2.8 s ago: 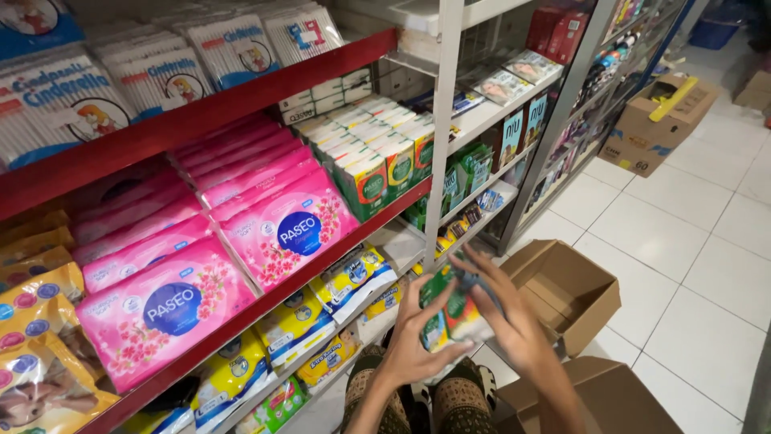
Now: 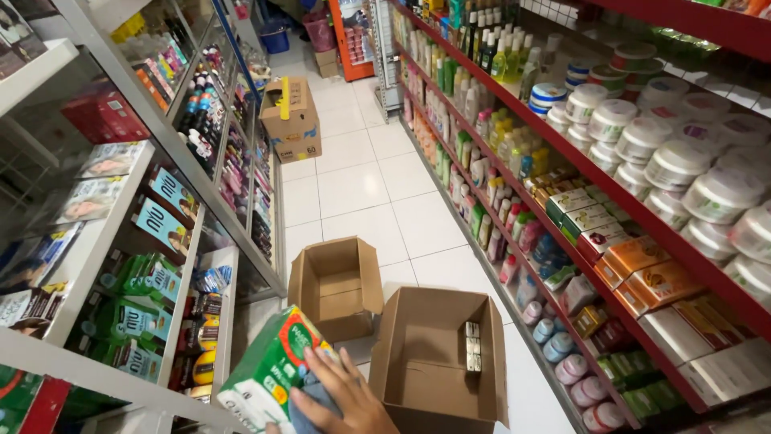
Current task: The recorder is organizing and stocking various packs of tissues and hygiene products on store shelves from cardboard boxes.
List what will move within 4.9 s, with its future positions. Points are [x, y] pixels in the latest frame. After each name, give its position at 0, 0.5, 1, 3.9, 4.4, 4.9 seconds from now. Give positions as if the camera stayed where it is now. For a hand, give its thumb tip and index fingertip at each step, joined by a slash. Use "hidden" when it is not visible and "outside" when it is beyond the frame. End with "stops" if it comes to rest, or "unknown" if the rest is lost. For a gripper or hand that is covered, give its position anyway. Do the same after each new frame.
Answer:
green Paseo tissue multipack: [275, 376] [300, 369] [355, 384] hidden hidden [422, 354]
blue-gray cleaning cloth: [316, 404] [340, 381] [396, 372] hidden hidden [444, 372]
right hand: [300, 422]/[296, 393] [325, 402]/[325, 332] [378, 390]/[384, 372] unknown

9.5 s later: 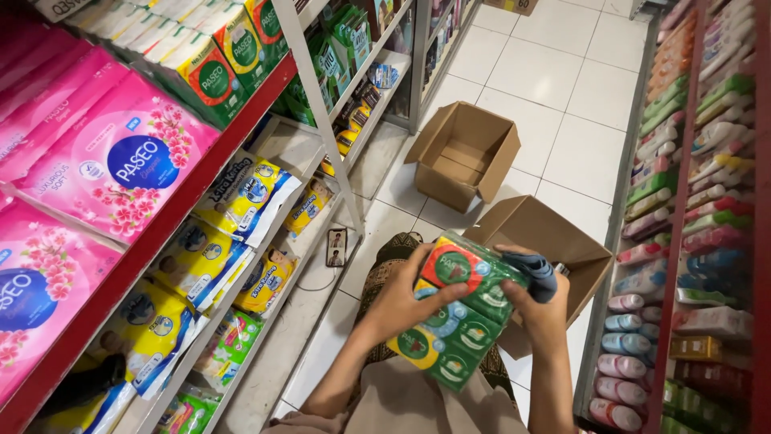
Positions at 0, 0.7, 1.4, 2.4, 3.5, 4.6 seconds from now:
green Paseo tissue multipack: [455, 311] [395, 254] [342, 312] [228, 98] outside outside
blue-gray cleaning cloth: [534, 274] [525, 295] [424, 320] [344, 128] outside [327, 72]
left hand: [465, 291]/[445, 244] [340, 232]/[367, 207] [315, 272]/[355, 237] [98, 154]/outside [100, 1]/outside [191, 76]/[103, 30]
right hand: [507, 281]/[511, 250] [495, 296]/[500, 273] [401, 343]/[400, 303] [305, 153]/[308, 64] outside [343, 92]/[302, 20]

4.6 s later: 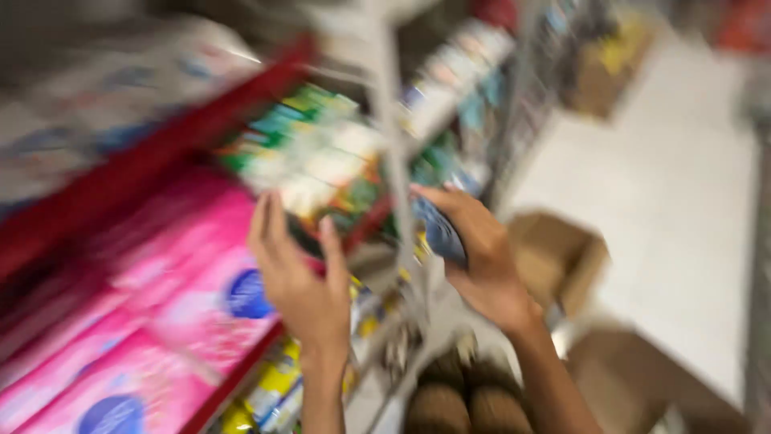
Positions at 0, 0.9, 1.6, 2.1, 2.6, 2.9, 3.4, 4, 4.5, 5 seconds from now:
green Paseo tissue multipack: hidden outside [652, 394] [511, 343] [461, 316] [452, 320] [435, 327] [436, 335] [446, 356] [448, 356]
blue-gray cleaning cloth: [440, 231] outside outside [575, 401] [458, 348] [443, 383] [451, 418] [431, 429] [521, 373] [498, 415]
right hand: [450, 245]/[427, 194] outside outside [556, 404]/[556, 380] [433, 362]/[471, 303] [421, 389]/[466, 335] [435, 406]/[469, 361] [428, 416]/[454, 369] [478, 404]/[483, 349] [462, 417]/[496, 370]

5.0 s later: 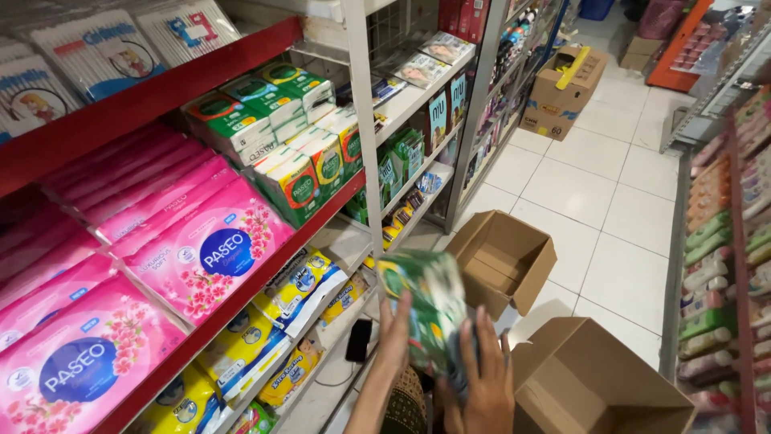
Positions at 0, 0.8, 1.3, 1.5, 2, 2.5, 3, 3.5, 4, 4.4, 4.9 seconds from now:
green Paseo tissue multipack: [425, 311] [436, 296] [445, 304] [455, 329] [459, 305] [442, 312] [410, 306] [427, 325] [431, 330] [467, 292] [391, 323]
blue-gray cleaning cloth: [467, 362] [473, 365] [469, 340] [506, 298] [445, 353] [457, 336] [445, 353] [497, 339] [496, 378] [548, 357] outside
left hand: [402, 293]/[409, 279] [404, 296]/[396, 273] [424, 337]/[445, 313] [451, 369]/[445, 329] [460, 363]/[450, 301] [449, 353]/[442, 306] [367, 309]/[407, 285] [374, 308]/[408, 294] [354, 323]/[398, 292] [395, 317]/[374, 279] [350, 338]/[328, 288]
right hand: [435, 371]/[466, 321] [442, 363]/[477, 315] [448, 351]/[483, 295] [494, 311]/[512, 256] [426, 353]/[436, 304] [437, 330]/[426, 293] [438, 346]/[445, 298] [481, 332]/[499, 292] [517, 364]/[492, 343] [508, 358]/[525, 322] [524, 412]/[522, 401]

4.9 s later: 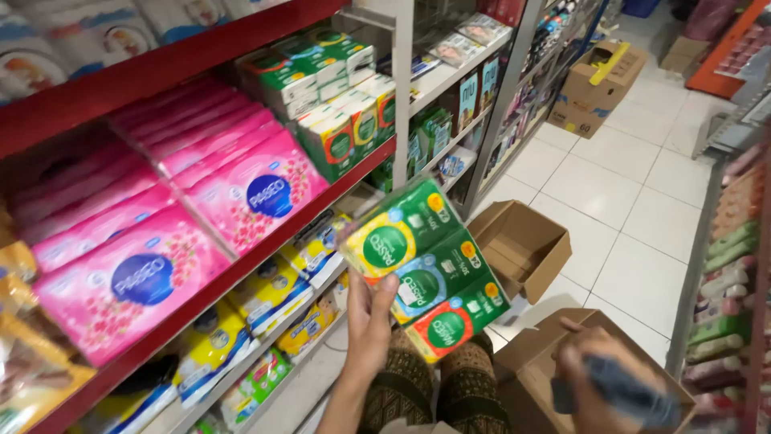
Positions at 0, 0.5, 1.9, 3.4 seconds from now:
green Paseo tissue multipack: [425, 269] [428, 304] [312, 54] [311, 47]
blue-gray cleaning cloth: [620, 392] [511, 355] [361, 83] [344, 76]
left hand: [389, 276]/[368, 235] [391, 249]/[414, 234] [302, 122]/[296, 107] [302, 129]/[292, 109]
right hand: [542, 361]/[542, 350] [491, 324]/[496, 296] [349, 85]/[341, 26] [340, 98]/[312, 27]

